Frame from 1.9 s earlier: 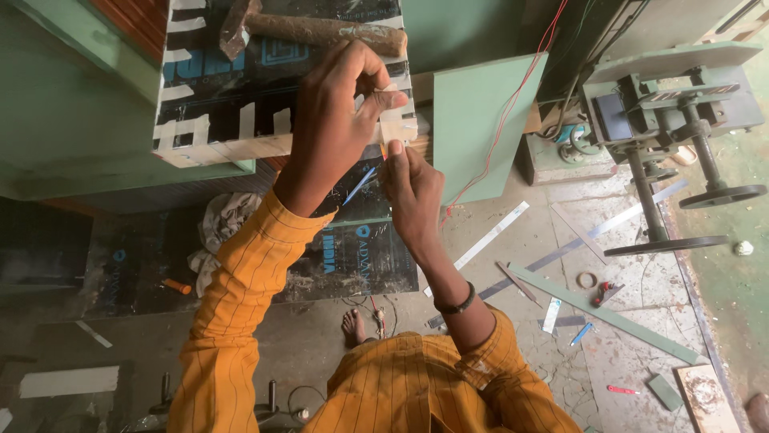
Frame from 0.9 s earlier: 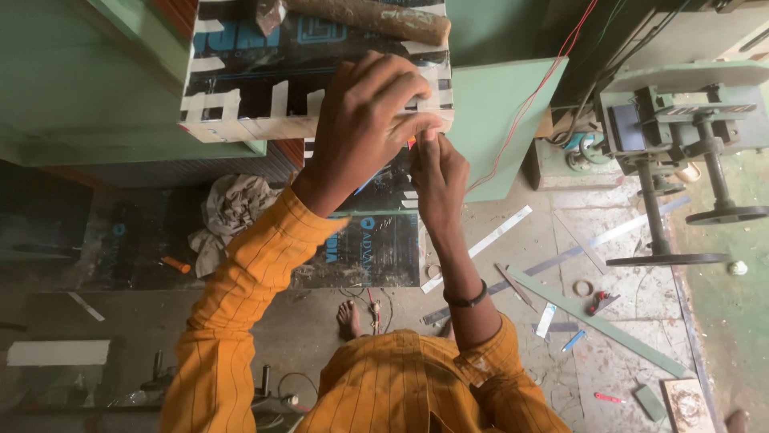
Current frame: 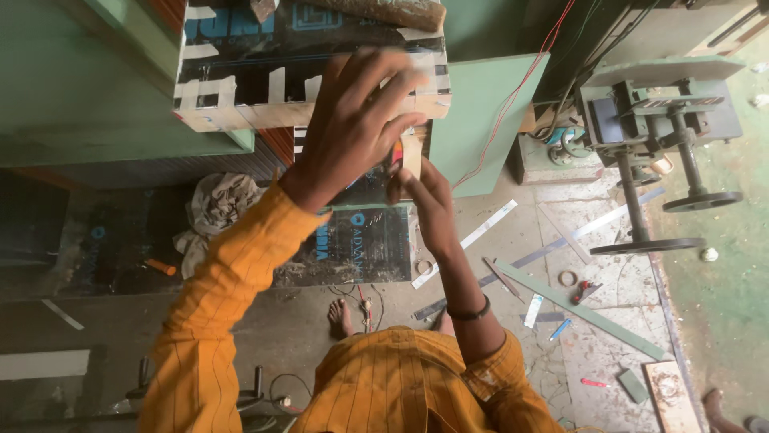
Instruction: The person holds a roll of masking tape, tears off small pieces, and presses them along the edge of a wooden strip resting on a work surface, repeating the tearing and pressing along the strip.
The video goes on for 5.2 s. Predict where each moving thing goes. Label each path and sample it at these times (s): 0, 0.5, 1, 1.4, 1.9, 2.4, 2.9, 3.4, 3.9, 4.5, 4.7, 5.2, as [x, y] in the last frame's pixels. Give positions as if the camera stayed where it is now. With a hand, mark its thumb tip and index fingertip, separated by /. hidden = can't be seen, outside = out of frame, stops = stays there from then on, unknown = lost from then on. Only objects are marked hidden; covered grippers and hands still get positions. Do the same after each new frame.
roll of masking tape: [408, 154] [424, 153] hidden hidden hidden hidden [460, 131] [481, 167] [502, 78] [477, 62] [475, 63] [457, 54]
left hand: [423, 126]/[418, 84] [428, 136]/[424, 140] [427, 103]/[412, 88] [397, 111]/[394, 106] [402, 149]/[393, 115] [402, 149]/[387, 91] [412, 156]/[393, 103] [446, 157]/[443, 160] [418, 108]/[409, 115] [436, 111]/[404, 127] [400, 108]/[379, 125] [435, 97]/[407, 109]
right hand: [406, 168]/[393, 176] [424, 154]/[409, 168] [415, 124]/[402, 143] [420, 106]/[407, 121] [430, 101]/[439, 92] [433, 104]/[418, 109] [453, 154]/[444, 136] [480, 187]/[486, 184] [472, 97]/[505, 101] [454, 86]/[484, 75] [454, 86]/[479, 70] [441, 79]/[479, 75]

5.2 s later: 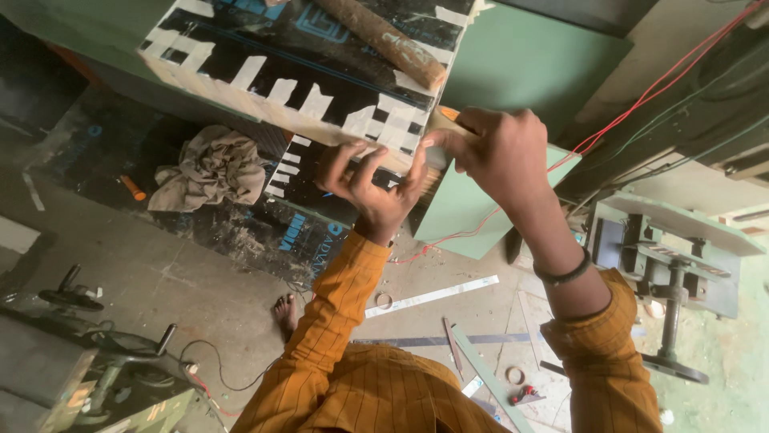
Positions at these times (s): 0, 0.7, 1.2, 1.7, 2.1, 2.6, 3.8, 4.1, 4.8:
roll of masking tape: [452, 120] [450, 149] [489, 153] [461, 161] [464, 190] [429, 201] [344, 256] [329, 158] [449, 160]
left hand: [419, 151]/[378, 150] [430, 122]/[388, 140] [432, 185]/[388, 140] [308, 116]/[277, 95] [175, 76]/[162, 56] [157, 89]/[151, 67] [190, 90]/[160, 37] [193, 75]/[173, 28] [170, 71]/[154, 27]
right hand: [425, 136]/[467, 149] [447, 119]/[456, 146] [474, 164]/[470, 157] [410, 161]/[451, 146] [427, 168]/[459, 171] [406, 182]/[427, 180] [316, 234]/[358, 239] [284, 130]/[311, 124] [424, 119]/[424, 111]

